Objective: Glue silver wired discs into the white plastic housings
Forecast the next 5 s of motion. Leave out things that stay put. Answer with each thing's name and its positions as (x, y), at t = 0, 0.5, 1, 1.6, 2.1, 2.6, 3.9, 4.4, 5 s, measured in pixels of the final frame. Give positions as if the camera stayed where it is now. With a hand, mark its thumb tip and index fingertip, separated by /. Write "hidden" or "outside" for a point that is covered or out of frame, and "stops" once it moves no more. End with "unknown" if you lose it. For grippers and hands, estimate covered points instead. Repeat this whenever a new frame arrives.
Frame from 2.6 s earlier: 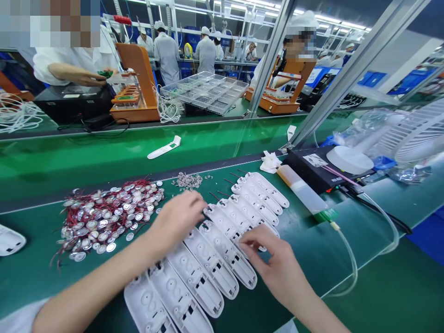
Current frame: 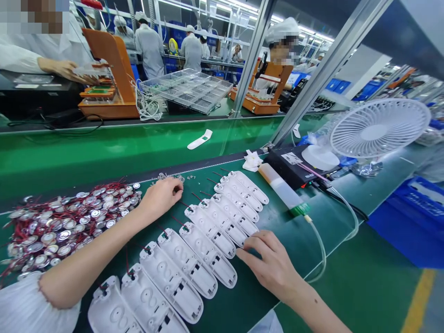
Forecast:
left hand: (180, 190)/(182, 193) (191, 192)/(190, 194) (235, 235)/(218, 236) (153, 196)/(151, 201) (165, 191)/(163, 194) (219, 223)/(214, 226) (163, 187)/(162, 189) (172, 185)/(169, 186) (239, 223)/(224, 226)
right hand: (250, 247)/(239, 252) (245, 254)/(233, 250) (232, 237)/(220, 236) (266, 235)/(254, 239) (258, 242)/(247, 243) (258, 243)/(241, 235) (274, 223)/(267, 226) (270, 232)/(260, 233) (257, 227)/(246, 228)

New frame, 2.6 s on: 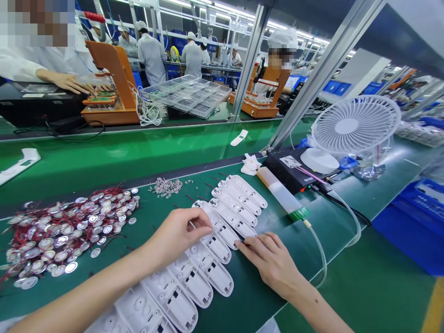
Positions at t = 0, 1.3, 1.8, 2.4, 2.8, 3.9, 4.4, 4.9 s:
left hand: (214, 228)/(210, 232) (161, 192)/(160, 194) (169, 190)/(166, 191) (235, 229)/(220, 232) (225, 232)/(214, 234) (170, 189)/(169, 189) (142, 190)/(147, 191) (150, 190)/(150, 194)
right hand: (255, 249)/(238, 241) (272, 228)/(264, 232) (267, 237)/(257, 239) (253, 234)/(241, 234) (242, 236)/(232, 243) (265, 221)/(256, 221) (269, 219)/(255, 214) (264, 220)/(251, 218)

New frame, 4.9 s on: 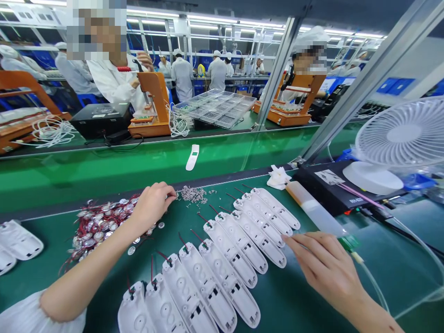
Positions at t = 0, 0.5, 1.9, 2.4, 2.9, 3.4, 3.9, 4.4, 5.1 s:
white plastic housing: (164, 308) (164, 308) (164, 308) (164, 308) hidden hidden hidden hidden (205, 307)
white plastic housing: (189, 296) (189, 296) (189, 296) (189, 296) (189, 296) hidden hidden hidden (215, 289)
white plastic housing: (207, 288) (207, 288) (207, 288) (207, 288) (207, 288) (207, 288) (207, 288) (207, 288) (234, 286)
white plastic housing: (259, 239) (259, 239) (259, 239) (259, 239) (259, 239) (259, 239) (259, 239) (259, 239) (261, 224)
white plastic housing: (259, 223) (259, 223) (259, 223) (259, 223) (259, 223) (259, 223) (259, 223) (259, 223) (254, 210)
white plastic housing: (267, 215) (267, 215) (267, 215) (267, 215) (267, 215) (267, 215) (281, 211) (281, 211) (256, 201)
white plastic housing: (276, 208) (276, 208) (276, 208) (276, 208) (276, 208) (276, 208) (276, 208) (276, 208) (264, 197)
left hand: (177, 197)/(177, 201) (182, 197)/(181, 200) (189, 201)/(188, 204) (189, 197)/(187, 201) (253, 229)/(258, 235) (277, 243)/(278, 244) (274, 212)/(280, 201) (274, 213)/(279, 202) (220, 289)/(247, 255)
right hand: (297, 245)/(281, 240) (263, 234)/(248, 235) (307, 236)/(300, 240) (300, 229)/(289, 232) (288, 233)/(281, 229) (289, 242)/(284, 247) (309, 219)/(302, 226) (303, 221)/(301, 229) (259, 208)/(266, 193)

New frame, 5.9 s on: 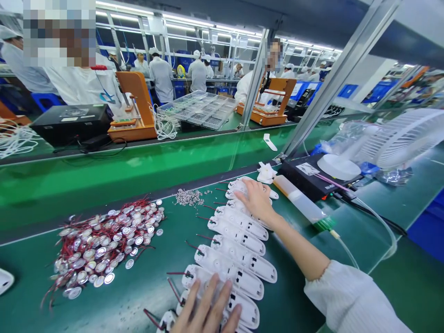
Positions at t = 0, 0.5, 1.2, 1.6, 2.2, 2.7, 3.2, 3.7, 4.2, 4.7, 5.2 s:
glue syringe with green cap: (301, 202) (301, 202) (301, 202) (303, 200) (313, 169) (319, 169) (328, 171) (346, 160) (318, 168) (358, 168) (377, 173)
white plastic housing: (208, 324) (230, 330) hidden hidden hidden hidden hidden hidden hidden hidden hidden
white plastic housing: (221, 296) (223, 290) outside hidden hidden hidden hidden hidden hidden hidden hidden
white plastic housing: (229, 272) (230, 267) (252, 302) hidden hidden hidden hidden hidden hidden hidden hidden
white plastic housing: (243, 258) (230, 246) stops
white plastic housing: (239, 197) (250, 202) stops
white plastic housing: (239, 188) (254, 193) stops
left hand: (232, 329)/(241, 305) outside/(239, 297) (277, 227)/(287, 211) (309, 202)/(318, 201) (303, 171)/(307, 155) (264, 170)/(262, 169) (263, 170)/(261, 170) (266, 172)/(261, 173) (264, 172)/(265, 174) (262, 171)/(261, 174) (262, 176)/(261, 176)
right hand: (235, 190)/(241, 181) (332, 245)/(319, 230) unknown

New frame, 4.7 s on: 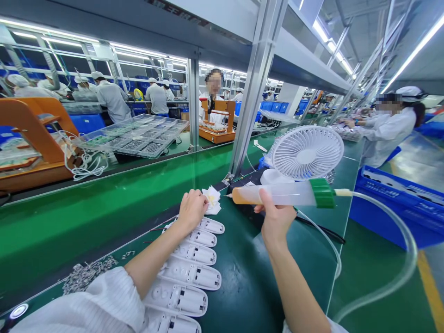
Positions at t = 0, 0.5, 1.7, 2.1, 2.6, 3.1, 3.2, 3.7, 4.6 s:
glue syringe with green cap: (282, 194) (298, 199) (267, 191) (233, 200) (227, 203) (224, 204) (225, 204) (228, 203) (229, 204)
left hand: (206, 202)/(207, 205) (206, 208)/(207, 207) (182, 215)/(186, 212) (184, 219)/(189, 212) stops
right hand: (259, 189)/(260, 196) (273, 190)/(274, 195) (245, 186)/(245, 192) (214, 201)/(221, 204) (208, 206)/(215, 206) (206, 206)/(214, 207) (206, 206)/(215, 207) (211, 204)/(219, 206) (211, 205)/(219, 208)

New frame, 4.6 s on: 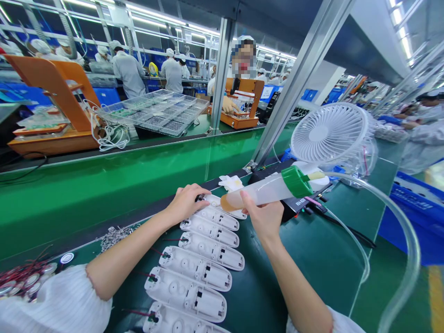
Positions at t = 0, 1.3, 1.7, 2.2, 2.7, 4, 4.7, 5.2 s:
glue syringe with green cap: (265, 191) (252, 200) (257, 199) (255, 200) (255, 200) (257, 214) (259, 211) (255, 212)
left hand: (207, 201)/(211, 195) (198, 212)/(203, 202) (199, 212)/(202, 203) (199, 211)/(203, 203) (198, 211)/(203, 203) (193, 227)/(199, 215) stops
right hand: (241, 190)/(247, 194) (228, 200)/(234, 205) (231, 199)/(237, 208) (230, 199)/(235, 208) (230, 200)/(236, 207) (230, 212)/(237, 212) (230, 211)/(238, 215) (228, 212)/(236, 212)

